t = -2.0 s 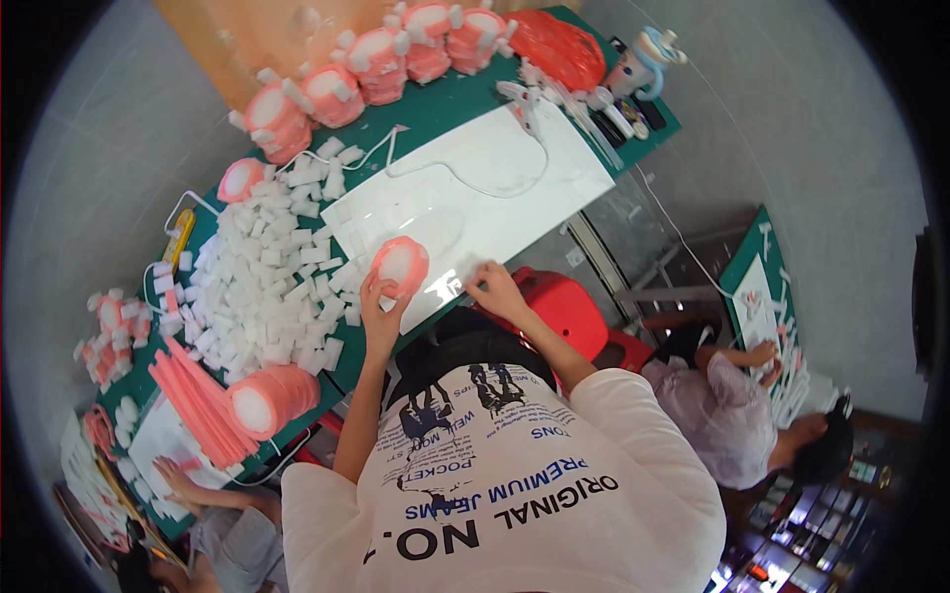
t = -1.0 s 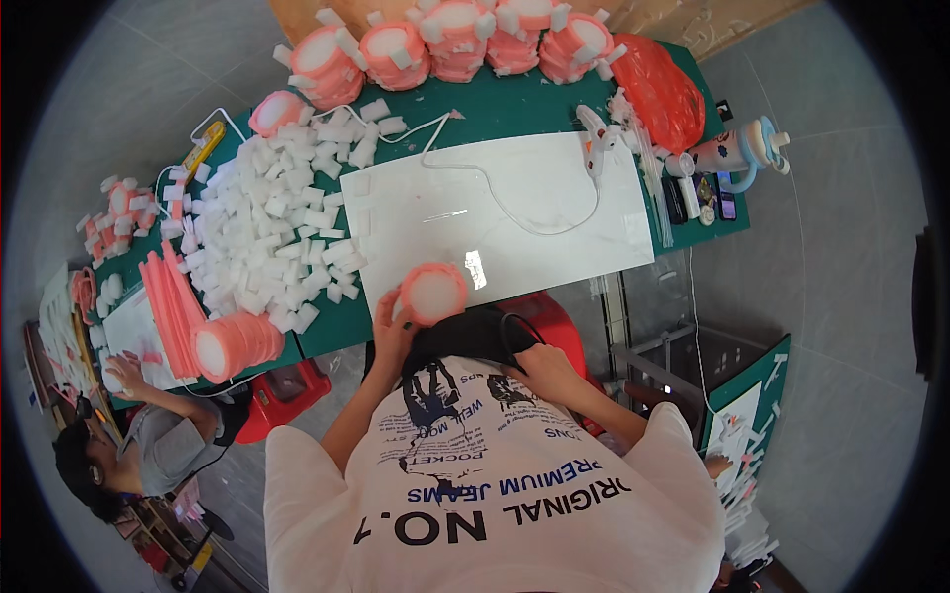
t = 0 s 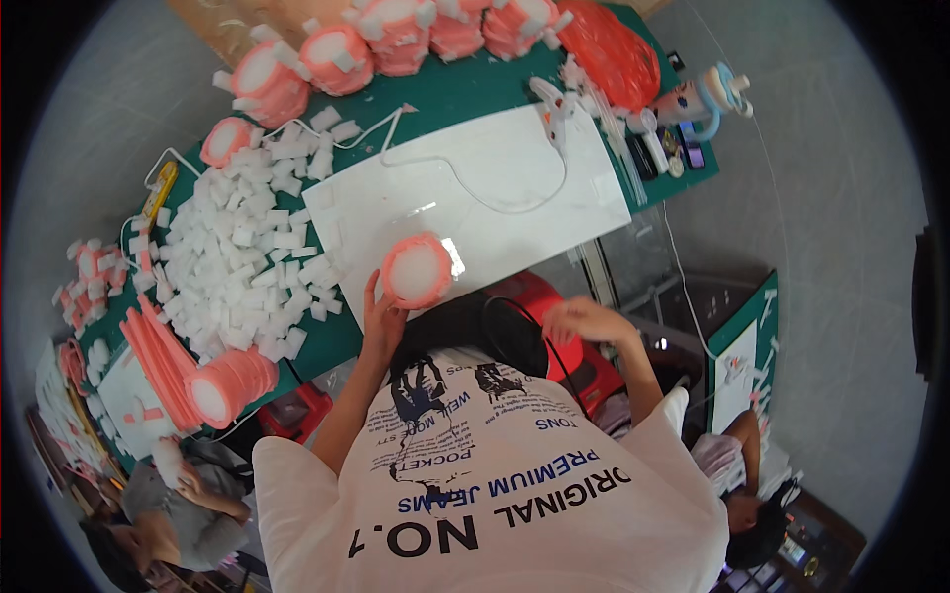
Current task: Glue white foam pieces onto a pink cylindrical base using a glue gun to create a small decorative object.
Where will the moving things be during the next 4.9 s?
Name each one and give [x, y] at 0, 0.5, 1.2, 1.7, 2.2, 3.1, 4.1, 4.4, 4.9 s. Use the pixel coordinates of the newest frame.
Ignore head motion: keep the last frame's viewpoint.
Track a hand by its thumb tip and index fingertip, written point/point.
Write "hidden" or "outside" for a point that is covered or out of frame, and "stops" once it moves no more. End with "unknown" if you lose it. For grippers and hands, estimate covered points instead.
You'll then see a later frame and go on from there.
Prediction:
pink foam ring with white center: [416, 271] [434, 291] [447, 285] [457, 280] [436, 266] [385, 276] [416, 270] [404, 249] [406, 220]
white hot glue gun: [551, 107] [551, 107] [551, 107] [551, 107] [551, 107] [550, 110] [568, 101] [571, 95] [504, 150]
left hand: [392, 294]/[382, 272] [408, 304]/[412, 287] unknown
right hand: [548, 323]/[549, 332] [523, 324]/[508, 339] [533, 381]/[531, 339] [547, 373]/[536, 333] [566, 220]/[561, 215] [524, 128]/[550, 123] [553, 111]/[559, 115] [559, 102]/[564, 107] [508, 171]/[504, 160]

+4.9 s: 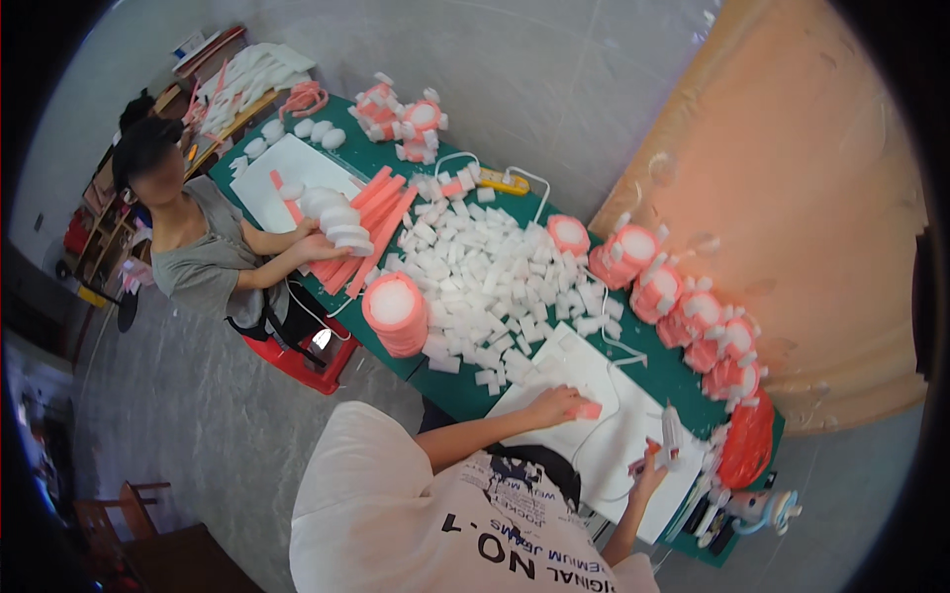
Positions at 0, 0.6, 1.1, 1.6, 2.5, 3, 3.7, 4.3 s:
pink foam ring with white center: [582, 408] [577, 392] [570, 377] [581, 391] [586, 394] [586, 396] [581, 399] [564, 411]
white hot glue gun: [668, 437] [635, 433] [619, 438] [612, 427] [617, 431] [610, 437] [680, 467] [676, 466]
left hand: [573, 417]/[588, 401] [563, 398]/[574, 374] [560, 372]/[565, 353] [573, 395]/[584, 377] [578, 403]/[588, 385] [578, 405]/[587, 387] [567, 402]/[573, 379] [554, 402]/[553, 391]
right hand: [651, 448]/[654, 440] [614, 461]/[618, 448] [596, 460]/[608, 445] [591, 445]/[593, 440] [594, 448]/[595, 451] [591, 457]/[596, 454] [664, 470]/[673, 474] [626, 479]/[628, 483]

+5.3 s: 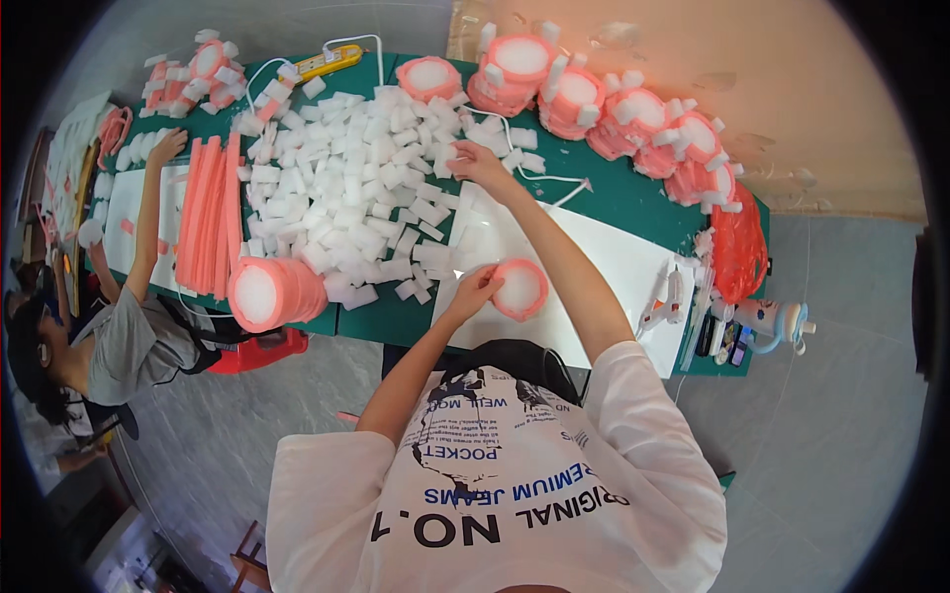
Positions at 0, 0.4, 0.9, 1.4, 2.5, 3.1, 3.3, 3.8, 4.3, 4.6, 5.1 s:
small white foam block: [447, 154] [577, 246] [553, 278] [540, 281] [536, 284] [537, 285] [538, 287] [543, 284] [536, 292] stops
left hand: [503, 282]/[505, 270] [497, 288]/[494, 271] [506, 301]/[505, 275] [505, 305]/[504, 280] [504, 308]/[502, 283] [505, 309]/[504, 284] [506, 309]/[509, 279] [497, 282]/[501, 249] [516, 309]/[520, 277] stops
right hand: [449, 167]/[450, 151] [589, 249]/[569, 229] [554, 287]/[562, 266] [540, 290]/[546, 273] [532, 295]/[536, 281] [534, 296]/[538, 283] [537, 297]/[542, 282] [544, 284]/[541, 277] [537, 290]/[539, 289] stops

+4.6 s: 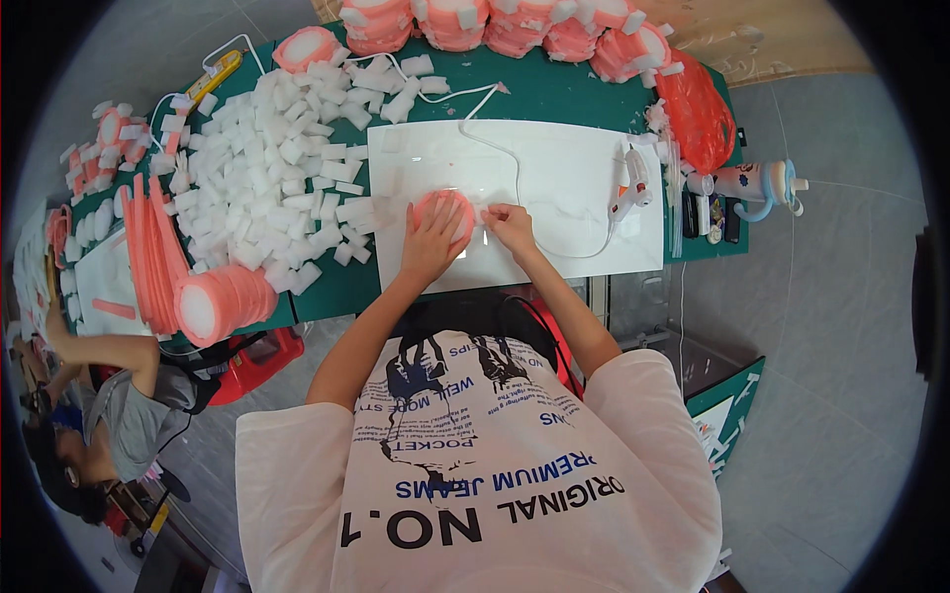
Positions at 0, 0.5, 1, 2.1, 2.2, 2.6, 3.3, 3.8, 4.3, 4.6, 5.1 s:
left hand: [466, 238]/[460, 207] [465, 240]/[460, 209] [466, 239]/[461, 207] [463, 248]/[462, 207] [465, 248]/[463, 207] [465, 247]/[461, 207] [455, 255]/[423, 193] stops

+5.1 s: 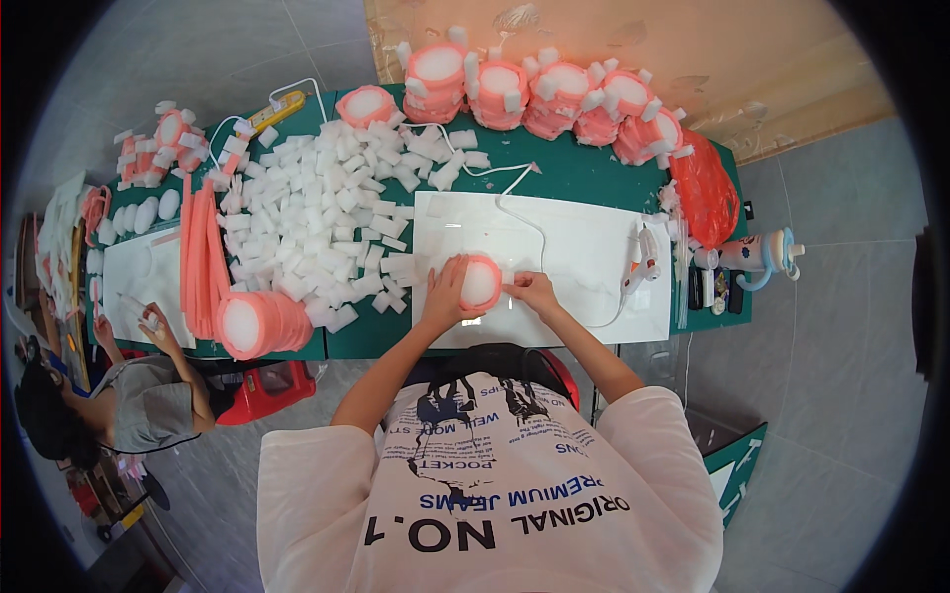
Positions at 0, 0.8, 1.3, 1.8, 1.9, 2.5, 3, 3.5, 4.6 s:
pink foam ring with white center: [475, 285] [475, 283] [473, 282] [474, 282] [473, 282] [475, 270] [475, 287] [478, 289] [468, 263]
white hot glue gun: [643, 256] [643, 256] [643, 256] [643, 256] [643, 256] [643, 256] [643, 256] [636, 253] [545, 277]
left hand: [481, 314]/[464, 259] [481, 312]/[469, 260] [481, 313]/[470, 261] [476, 312]/[457, 258] [471, 307]/[446, 261] [465, 283]/[439, 250] [465, 270]/[466, 254] [454, 270]/[459, 264] [463, 288]/[453, 260]
right hand: [503, 287]/[508, 289] [502, 285]/[511, 288] [502, 281]/[512, 284] [510, 285]/[509, 284] [519, 283]/[515, 280] [517, 292]/[513, 282] [610, 292]/[618, 292] [616, 262]/[622, 253] [542, 306]/[542, 297]

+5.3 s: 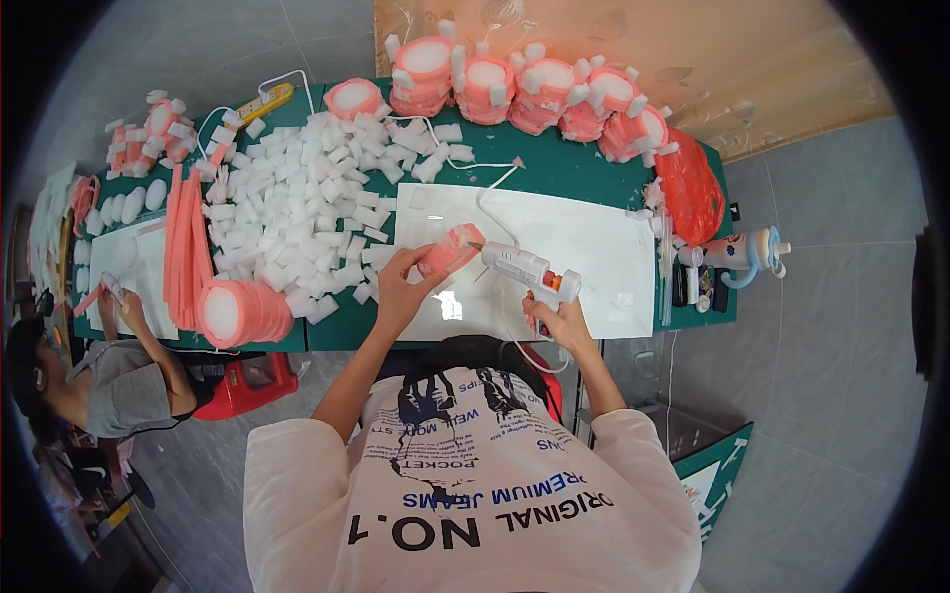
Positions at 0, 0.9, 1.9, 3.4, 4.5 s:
pink foam ring with white center: [450, 251] [454, 250] [443, 277] [431, 269] [457, 268]
white hot glue gun: [528, 271] [535, 272] [629, 251] stops
small white foam block: hidden hidden [434, 310] [426, 301] [433, 285]
small white foam block: hidden hidden hidden [519, 178] [480, 258]
left hand: [441, 276]/[431, 248] [444, 276]/[434, 249] [440, 297]/[429, 272] [422, 289]/[412, 265] [454, 288]/[448, 267]
right hand: [527, 305]/[530, 299] [530, 306]/[527, 297] [620, 269]/[625, 267] [512, 187]/[511, 171] [478, 274]/[484, 247]

